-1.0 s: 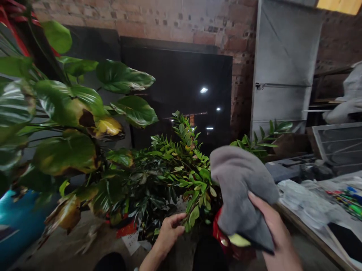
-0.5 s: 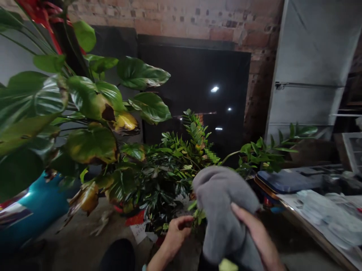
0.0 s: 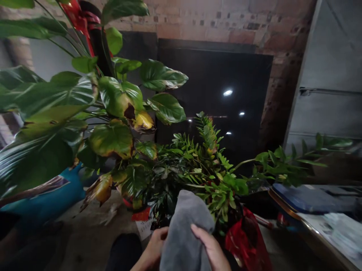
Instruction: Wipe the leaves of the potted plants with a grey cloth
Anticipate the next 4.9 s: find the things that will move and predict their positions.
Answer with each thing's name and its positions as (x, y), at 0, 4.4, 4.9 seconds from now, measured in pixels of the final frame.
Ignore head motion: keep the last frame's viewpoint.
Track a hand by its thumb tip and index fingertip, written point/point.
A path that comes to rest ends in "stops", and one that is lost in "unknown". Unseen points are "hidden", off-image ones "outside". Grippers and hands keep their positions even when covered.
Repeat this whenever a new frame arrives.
grey cloth: (188, 232) (149, 177) (141, 179)
left hand: (174, 236)/(172, 235) (128, 201)/(143, 198) unknown
right hand: (195, 223)/(190, 225) (145, 186)/(154, 184) (135, 187)/(150, 179)

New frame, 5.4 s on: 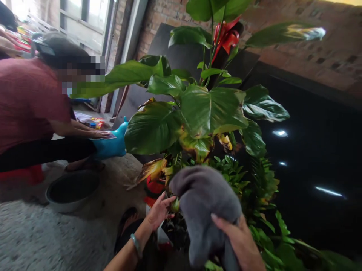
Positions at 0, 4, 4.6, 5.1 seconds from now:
grey cloth: (206, 211) (185, 232) (191, 234) (193, 243)
right hand: (210, 214)/(212, 207) (212, 254)/(211, 242) (230, 257)/(216, 239) (231, 258)/(217, 242)

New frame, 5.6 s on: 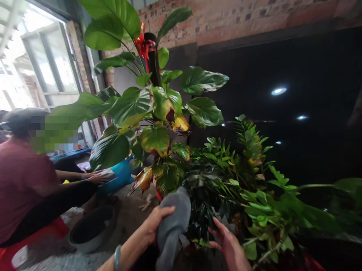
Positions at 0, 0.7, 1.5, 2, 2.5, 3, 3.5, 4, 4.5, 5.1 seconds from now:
grey cloth: (173, 224) (186, 215) (207, 174) (185, 224) (205, 201) (260, 229) (236, 253) (227, 252) (228, 245) (226, 253)
left hand: (176, 205)/(175, 206) (185, 202)/(186, 195) (201, 175)/(202, 170) (187, 213)/(187, 210) (209, 190)/(200, 178) (264, 214)/(261, 201) (234, 243)/(237, 232) (226, 243)/(231, 238) (230, 231)/(231, 226) (225, 248)/(228, 239)
right hand: (227, 228)/(216, 220) (231, 223)/(213, 220) (235, 223)/(215, 223) (300, 263)/(292, 263) unknown

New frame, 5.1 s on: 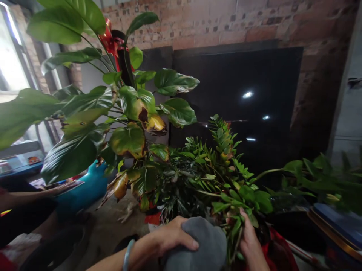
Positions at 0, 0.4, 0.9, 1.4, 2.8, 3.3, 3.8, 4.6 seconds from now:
grey cloth: (199, 244) (198, 200) (194, 175) (185, 179) (177, 236) (157, 233) (146, 245) (137, 221)
left hand: (198, 240)/(202, 230) (199, 196)/(197, 190) (192, 177)/(190, 173) (181, 181)/(181, 175) (171, 226)/(171, 215) (155, 209)/(151, 209) (150, 218)/(148, 223) (136, 203)/(133, 200)

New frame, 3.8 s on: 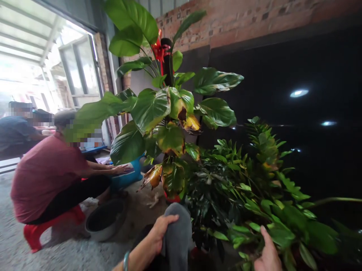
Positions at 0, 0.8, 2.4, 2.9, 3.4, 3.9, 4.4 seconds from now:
grey cloth: (177, 235) (173, 211) (216, 242) (222, 230) (271, 250) (250, 198) (242, 177)
left hand: (181, 211)/(179, 215) (172, 194)/(169, 190) (217, 232)/(219, 225) (224, 222)/(225, 216) (269, 238)/(267, 228) (246, 195)/(246, 193) (239, 179)/(236, 174)
right hand: (259, 224)/(257, 225) (247, 228)/(249, 232) (262, 245)/(262, 247) (260, 245)/(259, 251) (267, 251)/(266, 257) (255, 240)/(264, 253) (253, 238)/(257, 246)

